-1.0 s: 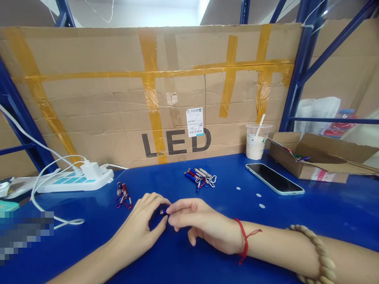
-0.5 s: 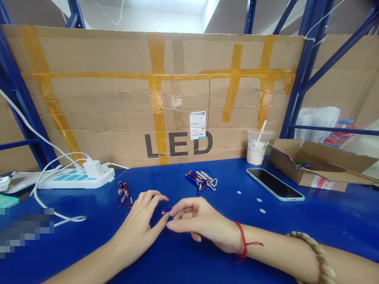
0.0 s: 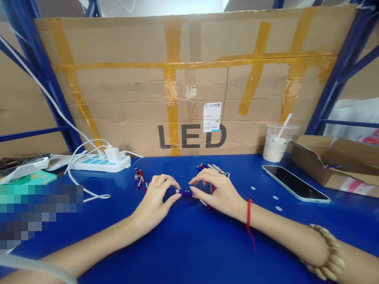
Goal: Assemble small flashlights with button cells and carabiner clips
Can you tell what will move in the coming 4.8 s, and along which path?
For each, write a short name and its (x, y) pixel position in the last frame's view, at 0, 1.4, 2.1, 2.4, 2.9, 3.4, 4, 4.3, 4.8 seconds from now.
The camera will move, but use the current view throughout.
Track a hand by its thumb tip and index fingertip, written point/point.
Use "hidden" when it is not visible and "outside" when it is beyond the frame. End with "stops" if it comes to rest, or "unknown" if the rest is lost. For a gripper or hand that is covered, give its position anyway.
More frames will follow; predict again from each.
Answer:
purple mini flashlight with carabiner: (187, 193) (187, 193) (192, 192) (193, 194) (194, 195) (194, 198) (193, 196) (190, 197) (190, 197)
left hand: (180, 192)/(180, 191) (177, 197)/(183, 186) (166, 179)/(178, 177) (166, 178)/(177, 179) (167, 177)/(176, 180) (169, 179)/(176, 181) stops
right hand: (192, 189)/(189, 188) (186, 195)/(182, 198) (187, 194)/(182, 191) (186, 196)/(181, 194) (184, 200)/(182, 196) (183, 202)/(182, 198) (184, 201)/(180, 197) (184, 203)/(178, 198) (184, 203)/(176, 196)

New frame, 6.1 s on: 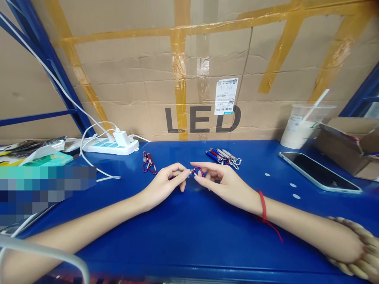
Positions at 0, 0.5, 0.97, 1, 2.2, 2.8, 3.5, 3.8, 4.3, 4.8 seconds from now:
purple mini flashlight with carabiner: (182, 174) (178, 180) (177, 178) (177, 178) (175, 177) (182, 177) (178, 174) (178, 177) (176, 176) (182, 172)
left hand: (192, 170)/(190, 179) (193, 176)/(191, 184) (191, 173)/(189, 177) (191, 173)/(189, 177) (191, 171)/(188, 179) (189, 169)/(191, 171) (188, 165)/(193, 171) (191, 172)/(196, 176) (188, 171)/(189, 170) (189, 168)/(191, 173)
right hand: (196, 176)/(189, 164) (196, 182)/(185, 167) (197, 175)/(194, 174) (197, 174)/(194, 173) (196, 173)/(196, 172) (199, 170)/(204, 172) (196, 182)/(187, 172) (195, 175)/(193, 171) (196, 173)/(194, 171) (199, 173)/(197, 172)

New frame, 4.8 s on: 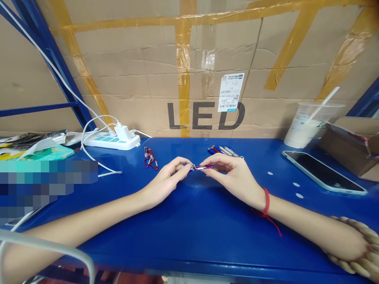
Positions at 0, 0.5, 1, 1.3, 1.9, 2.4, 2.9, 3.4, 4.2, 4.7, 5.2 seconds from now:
purple mini flashlight with carabiner: (185, 168) (182, 174) (179, 178) (180, 178) (187, 174) (189, 174) (188, 178) (183, 169) (184, 172) (183, 170) (186, 174)
silver button cell: hidden hidden hidden hidden hidden hidden hidden (194, 181) (194, 183) (198, 170) (197, 168)
left hand: (192, 164)/(194, 169) (195, 168)/(183, 182) (195, 173)/(190, 184) (196, 172)/(194, 181) (196, 174)/(196, 175) (194, 175)/(197, 174) (191, 177)/(195, 177) (188, 169)/(191, 167) (194, 173)/(196, 171) (193, 170)/(194, 166) (196, 174)/(198, 173)
right hand: (202, 169)/(200, 168) (196, 183)/(189, 177) (198, 181)/(194, 181) (200, 174)/(197, 180) (202, 163)/(195, 165) (198, 168)/(195, 169) (203, 171)/(199, 174) (202, 170)/(198, 170) (194, 186)/(193, 184) (198, 172)/(198, 172) (201, 170)/(198, 170)

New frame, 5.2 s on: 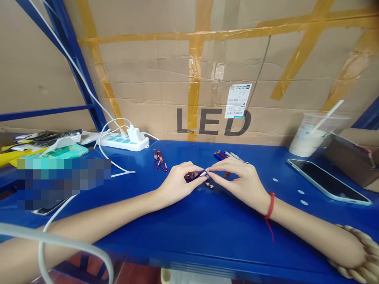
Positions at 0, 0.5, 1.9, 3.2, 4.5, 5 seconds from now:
silver button cell: (207, 184) hidden (208, 181) (207, 174) hidden hidden
right hand: (211, 173)/(208, 172) (209, 180)/(205, 178) (209, 182)/(209, 183) (212, 176)/(206, 177) (210, 183)/(209, 173) (209, 179)/(214, 181)

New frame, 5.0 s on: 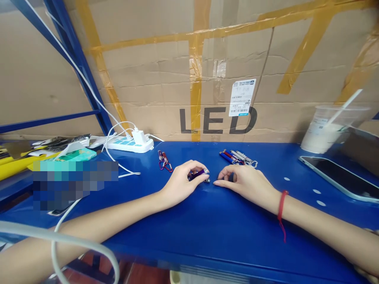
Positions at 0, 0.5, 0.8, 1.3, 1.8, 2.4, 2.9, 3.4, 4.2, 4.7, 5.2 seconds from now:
small silver flashlight cap: (208, 181) (208, 181) (208, 181) (208, 181) (208, 181) (208, 181) (208, 181) (210, 181) (211, 179) (219, 164) (214, 177)
silver button cell: (216, 181) (215, 180) (216, 181) (213, 177) (211, 175) (212, 176) hidden hidden hidden hidden hidden
left hand: (208, 174)/(209, 173) (208, 171)/(208, 175) (206, 167)/(206, 171) (212, 175)/(210, 175) (215, 180)/(212, 176) (216, 182)/(212, 177) (209, 170)/(206, 171) (207, 166)/(207, 170) (207, 167)/(211, 169) (212, 171)/(212, 174) (211, 177)/(213, 181)
right hand: (214, 180)/(220, 181) (214, 179)/(217, 180) (215, 179)/(219, 181) (216, 177)/(213, 179) (218, 178)/(210, 178) (216, 178)/(213, 179) (214, 178)/(210, 170) (213, 182)/(208, 183) (212, 176)/(213, 185) (219, 166)/(215, 166) (216, 175)/(214, 175)

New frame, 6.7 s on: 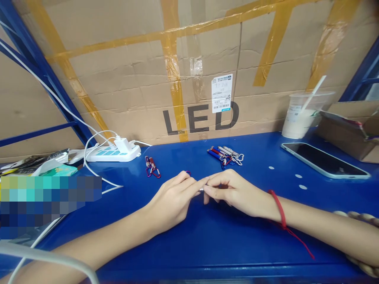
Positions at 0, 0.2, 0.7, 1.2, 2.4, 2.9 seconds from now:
purple mini flashlight with carabiner: (197, 189) (197, 184) (196, 186) (195, 181) (192, 185) (194, 186)
small silver flashlight cap: (202, 189) (203, 184) (200, 185) (202, 181) (201, 183) (201, 184)
left hand: (194, 190)/(212, 179) (196, 185)/(203, 186) (196, 188)/(209, 182) (196, 182)/(204, 184) (198, 186)/(208, 180) (199, 187)/(207, 178)
right hand: (200, 188)/(205, 205) (198, 176)/(202, 198) (199, 179)/(207, 199) (206, 178)/(204, 178) (200, 181)/(204, 185) (201, 182)/(204, 186)

